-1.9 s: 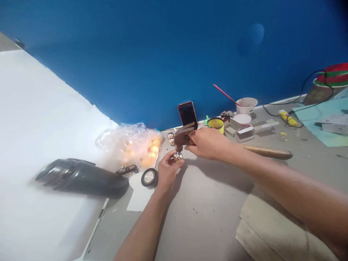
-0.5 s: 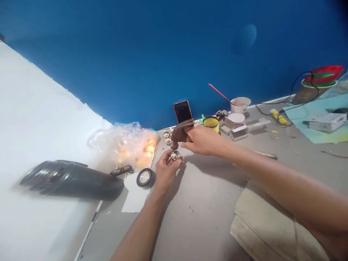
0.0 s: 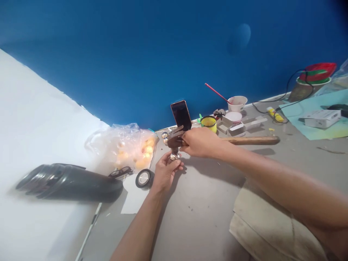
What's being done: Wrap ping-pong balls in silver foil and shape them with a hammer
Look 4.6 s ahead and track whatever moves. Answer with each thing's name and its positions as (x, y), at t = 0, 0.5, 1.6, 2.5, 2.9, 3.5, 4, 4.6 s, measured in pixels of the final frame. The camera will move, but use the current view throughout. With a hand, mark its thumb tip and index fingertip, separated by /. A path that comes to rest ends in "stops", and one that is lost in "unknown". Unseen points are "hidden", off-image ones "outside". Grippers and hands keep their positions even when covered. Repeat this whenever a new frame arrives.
claw hammer with wooden handle: (176, 138) (177, 135) (177, 135) (178, 128) (180, 134) (181, 157) stops
foil-wrapped ping-pong ball: (175, 157) (176, 155) (175, 155) (174, 154) (167, 154) (164, 160) (166, 162) (170, 156)
left hand: (181, 160)/(175, 152) (181, 156)/(179, 157) (178, 156)/(178, 153) (178, 158)/(176, 149) (169, 153)/(167, 150) (158, 148)/(166, 153) (161, 149)/(168, 157) (177, 158)/(167, 147)
right hand: (183, 147)/(187, 146) (182, 145)/(185, 142) (183, 144)/(186, 142) (183, 140)/(185, 139) (185, 143)/(188, 140) (189, 161)/(186, 151) (188, 163)/(188, 154) (186, 164)/(186, 155)

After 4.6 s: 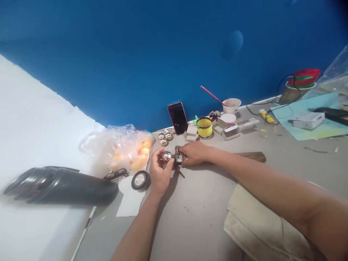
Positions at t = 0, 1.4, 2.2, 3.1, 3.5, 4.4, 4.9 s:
claw hammer with wooden handle: (179, 157) (179, 157) (179, 158) (179, 159) (179, 158) (182, 168) (183, 167)
foil-wrapped ping-pong ball: (166, 157) (175, 155) (170, 155) (174, 143) (172, 142) (180, 145) (178, 145)
left hand: (173, 159)/(163, 148) (180, 161)/(173, 150) (168, 154)/(170, 149) (171, 139)/(174, 134) (172, 135)/(175, 136) (189, 143)/(187, 143) (185, 154)/(185, 137)

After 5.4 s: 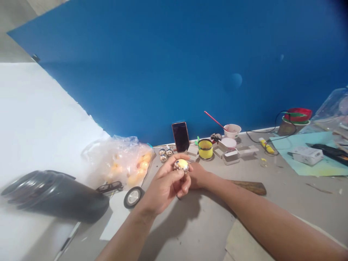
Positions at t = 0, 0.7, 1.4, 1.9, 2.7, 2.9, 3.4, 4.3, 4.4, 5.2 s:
claw hammer with wooden handle: (182, 187) (187, 186) (186, 185) (186, 182) (180, 178) (177, 178) (178, 160) (171, 157) (171, 161) (172, 154)
foil-wrapped ping-pong ball: (182, 166) (185, 172) (185, 172) (189, 172) (175, 174) (166, 174) (159, 176) (165, 180) (166, 184) (164, 183)
left hand: (186, 172)/(188, 160) (185, 178)/(191, 167) (187, 180)/(191, 166) (194, 180)/(193, 167) (180, 177)/(180, 167) (166, 171)/(167, 168) (160, 172)/(161, 171) (164, 171)/(170, 175) (163, 169)/(170, 175) (156, 166)/(169, 182)
right hand: (179, 187)/(179, 181) (175, 188)/(178, 182) (178, 185)/(181, 180) (179, 188)/(178, 184) (176, 186)/(178, 176) (177, 185)/(179, 172) (178, 165)/(182, 169) (173, 165)/(172, 168) (174, 167)/(173, 170) (174, 162)/(174, 165)

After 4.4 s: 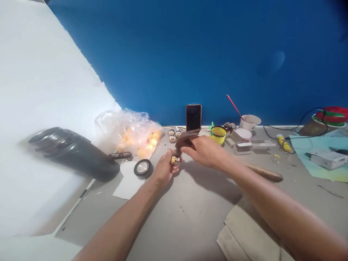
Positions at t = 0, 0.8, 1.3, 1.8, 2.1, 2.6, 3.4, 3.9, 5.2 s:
claw hammer with wooden handle: (184, 139) (187, 132) (186, 138) (187, 159) (189, 167) stops
left hand: (173, 146)/(179, 153) (167, 142)/(177, 158) (170, 146)/(179, 162) (179, 155)/(180, 152) (178, 144)/(176, 139) (201, 123)/(183, 113) (199, 119)/(184, 113) (187, 149)/(187, 145) (176, 158)/(175, 148)
right hand: (186, 146)/(185, 149) (188, 141)/(187, 144) (187, 146)/(185, 149) (194, 164)/(192, 156) (196, 174)/(195, 164) (198, 159)/(200, 156) (199, 161)/(198, 157) (198, 162)/(199, 157) (195, 125)/(198, 117)

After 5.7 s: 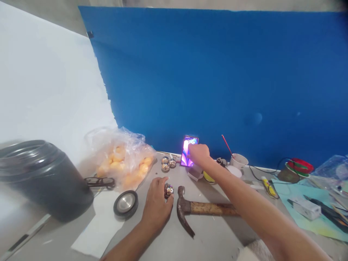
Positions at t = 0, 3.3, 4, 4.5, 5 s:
foil-wrapped ping-pong ball: (168, 190) (168, 190) (167, 189) (164, 184) (164, 186)

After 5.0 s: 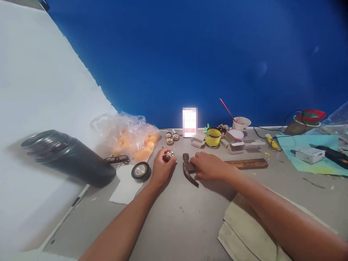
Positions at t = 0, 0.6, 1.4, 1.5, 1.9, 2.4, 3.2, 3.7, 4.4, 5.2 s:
claw hammer with wooden handle: (189, 167) (188, 167) (188, 168) (188, 167) (188, 167) (188, 167) (187, 166) (188, 165) (196, 143) (194, 146)
foil-wrapped ping-pong ball: (169, 155) (170, 155) (170, 156) (170, 156) (171, 157) (171, 157) (170, 157) (170, 156) (172, 155) (179, 161)
left hand: (174, 159)/(172, 150) (176, 159)/(173, 151) (174, 160)/(172, 151) (174, 161)/(172, 151) (175, 161)/(173, 151) (175, 160)/(173, 152) (176, 158)/(173, 153) (173, 158)/(171, 151) (175, 161)/(175, 151) (183, 167)/(182, 158)
right hand: (196, 177)/(194, 167) (194, 172)/(194, 166) (193, 172)/(195, 167) (193, 172)/(195, 167) (193, 172)/(195, 167) (193, 173)/(195, 167) (192, 175)/(193, 166) (192, 171)/(194, 166) (195, 150)/(191, 148) (191, 154)/(186, 151)

